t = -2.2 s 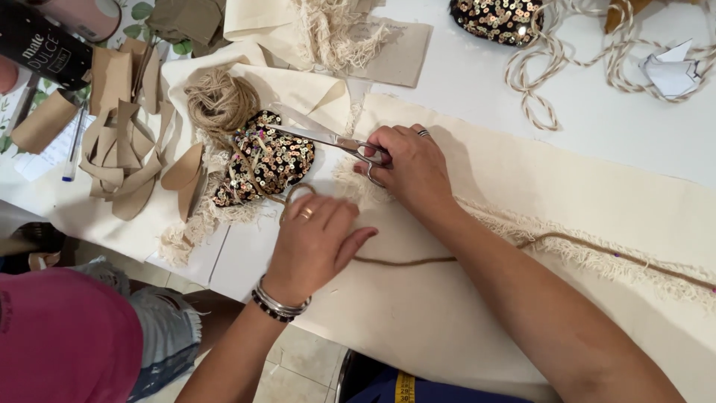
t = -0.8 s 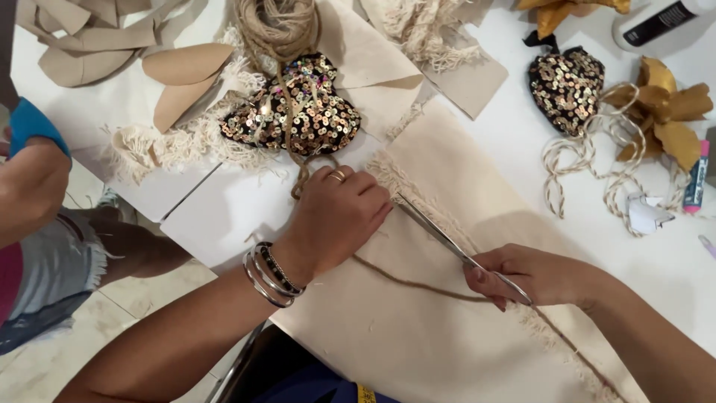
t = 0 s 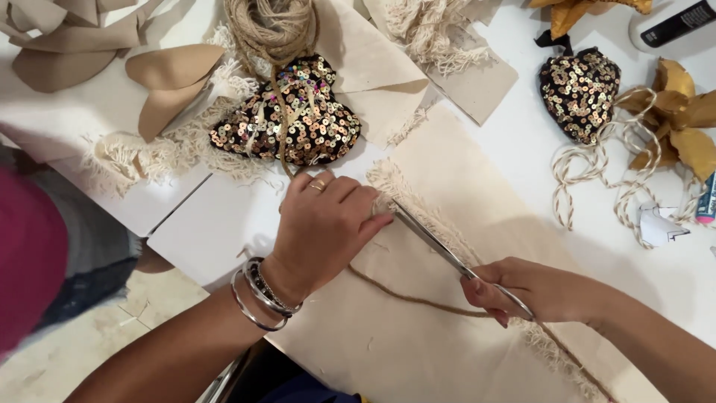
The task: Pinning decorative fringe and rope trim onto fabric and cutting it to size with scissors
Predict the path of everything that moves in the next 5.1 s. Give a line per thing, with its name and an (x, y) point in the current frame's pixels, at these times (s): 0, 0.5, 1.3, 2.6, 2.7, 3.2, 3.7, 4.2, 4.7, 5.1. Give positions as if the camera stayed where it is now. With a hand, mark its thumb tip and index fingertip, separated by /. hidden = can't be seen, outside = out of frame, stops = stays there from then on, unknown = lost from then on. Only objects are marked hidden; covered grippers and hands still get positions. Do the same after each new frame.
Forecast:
silver metal scissors: (456, 260) (447, 252) (450, 251) (426, 233) (427, 234) (498, 297) outside outside outside (703, 396)
left hand: (393, 212)/(369, 203) (389, 200)/(380, 203) (382, 191)/(373, 196) (378, 185)/(364, 192) (379, 186)/(364, 191) (367, 215)/(365, 226) (351, 201)/(373, 179) (474, 326)/(497, 268) (530, 400)/(570, 361) outside/(574, 369)
right hand: (469, 291)/(497, 310) (452, 271)/(489, 304) (457, 269)/(488, 298) (423, 257)/(463, 281) (422, 259)/(463, 283) (494, 328)/(529, 359) outside outside outside outside

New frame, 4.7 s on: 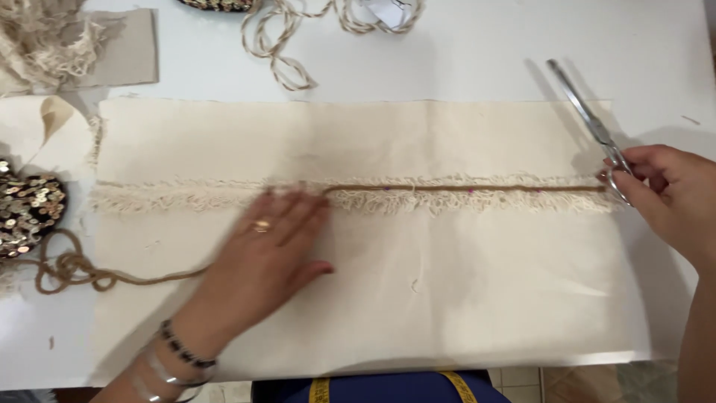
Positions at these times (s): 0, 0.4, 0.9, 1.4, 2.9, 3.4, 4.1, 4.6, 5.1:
silver metal scissors: (596, 132) (561, 107) (518, 90) stops
brown jute rope: (341, 188) (341, 188) (319, 189) (311, 191) (278, 177) (246, 182) (211, 183) (270, 190) (277, 194)
left hand: (328, 262)/(325, 205) (349, 251)/(347, 206) (233, 281)/(214, 264) (162, 249)/(173, 240) (182, 181)/(182, 175) (170, 184)/(173, 180) (134, 183)/(136, 177) (109, 189)/(114, 183) (83, 189)/(98, 184)
right hand: (617, 174)/(609, 163) (590, 138)/(594, 118) (440, 254)/(437, 172) (390, 259)/(371, 181) (332, 185)/(302, 176) (283, 258)/(257, 183) (235, 263)/(196, 182) (209, 255)/(180, 185) (211, 253)/(180, 188)

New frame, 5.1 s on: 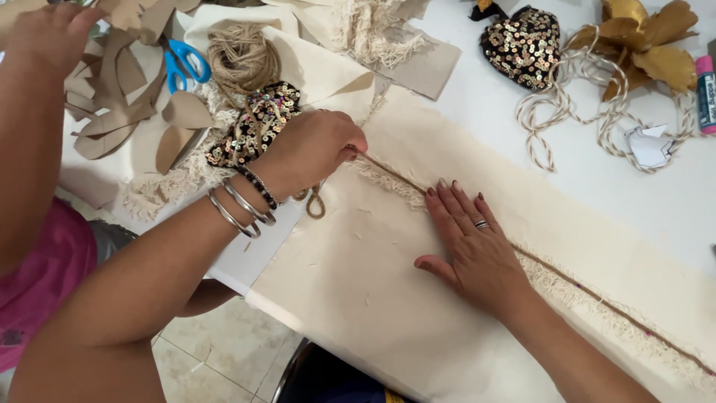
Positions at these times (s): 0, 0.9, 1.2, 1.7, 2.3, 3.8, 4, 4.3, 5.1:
brown jute rope: (517, 249) (484, 226) (485, 225) (484, 225) (483, 224) (489, 239) stops
left hand: (350, 150)/(360, 153) (333, 138)/(343, 137) (333, 135)/(343, 129) (353, 148)/(357, 143) (351, 139)/(356, 133) unknown
right hand: (417, 258)/(429, 195) (369, 236)/(391, 167) (369, 234)/(392, 167) (369, 233)/(394, 164) (369, 236)/(394, 164) (374, 235)/(410, 176) (440, 270)/(469, 232) outside outside

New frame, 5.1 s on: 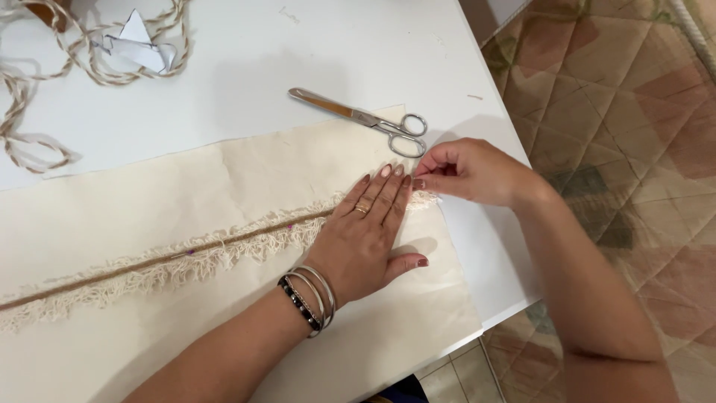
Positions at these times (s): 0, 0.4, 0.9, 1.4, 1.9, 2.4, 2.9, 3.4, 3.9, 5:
pink-headed sewing pin: (416, 178) (416, 181) (425, 182) (442, 170) (432, 179) (435, 174) (416, 177) (417, 184) (421, 169) (420, 180)
right hand: (421, 182)/(417, 185) (430, 189)/(425, 189) (434, 184)/(433, 183) (455, 171)/(451, 167) (444, 178)/(439, 174) (449, 176)/(444, 171) (433, 185)/(421, 179) (424, 189)/(423, 186) (437, 181)/(426, 173) (435, 178)/(430, 176)

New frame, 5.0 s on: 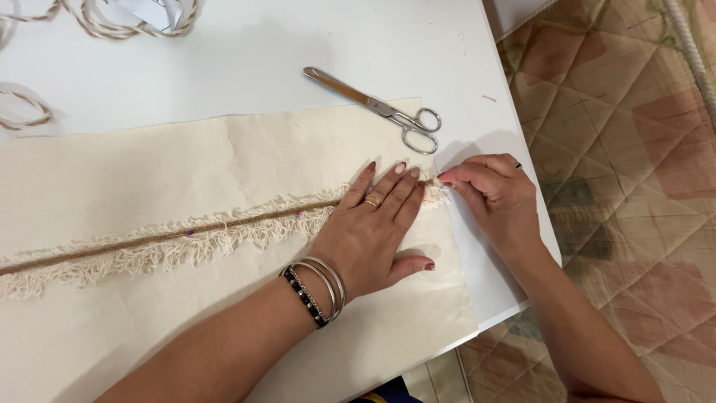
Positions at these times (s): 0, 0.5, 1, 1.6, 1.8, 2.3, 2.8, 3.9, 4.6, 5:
left hand: (433, 262)/(422, 186) (434, 262)/(422, 184) (432, 261)/(422, 184) (432, 261)/(422, 184) (431, 261)/(423, 182) (434, 263)/(420, 184) (434, 255)/(412, 188) (427, 247)/(400, 192) (428, 249)/(400, 189) (435, 252)/(413, 182)

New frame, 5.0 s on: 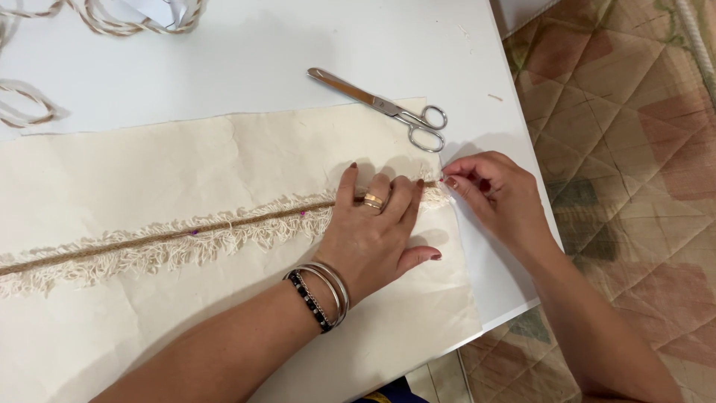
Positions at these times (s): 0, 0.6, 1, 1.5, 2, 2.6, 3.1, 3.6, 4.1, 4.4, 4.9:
left hand: (439, 252)/(417, 182) (433, 254)/(417, 183) (387, 267)/(359, 186) (386, 291)/(359, 201) (384, 287)/(355, 199) (384, 284)/(354, 199) (386, 278)/(355, 198) stops
right hand: (450, 180)/(445, 172) (447, 189)/(442, 178) (428, 222)/(428, 182) (395, 266)/(388, 190) (386, 205)/(382, 200) (387, 193)/(396, 196) (398, 202)/(377, 193) (398, 204)/(376, 196) (398, 198)/(382, 192) (405, 188)/(391, 186) (395, 195)/(382, 189)

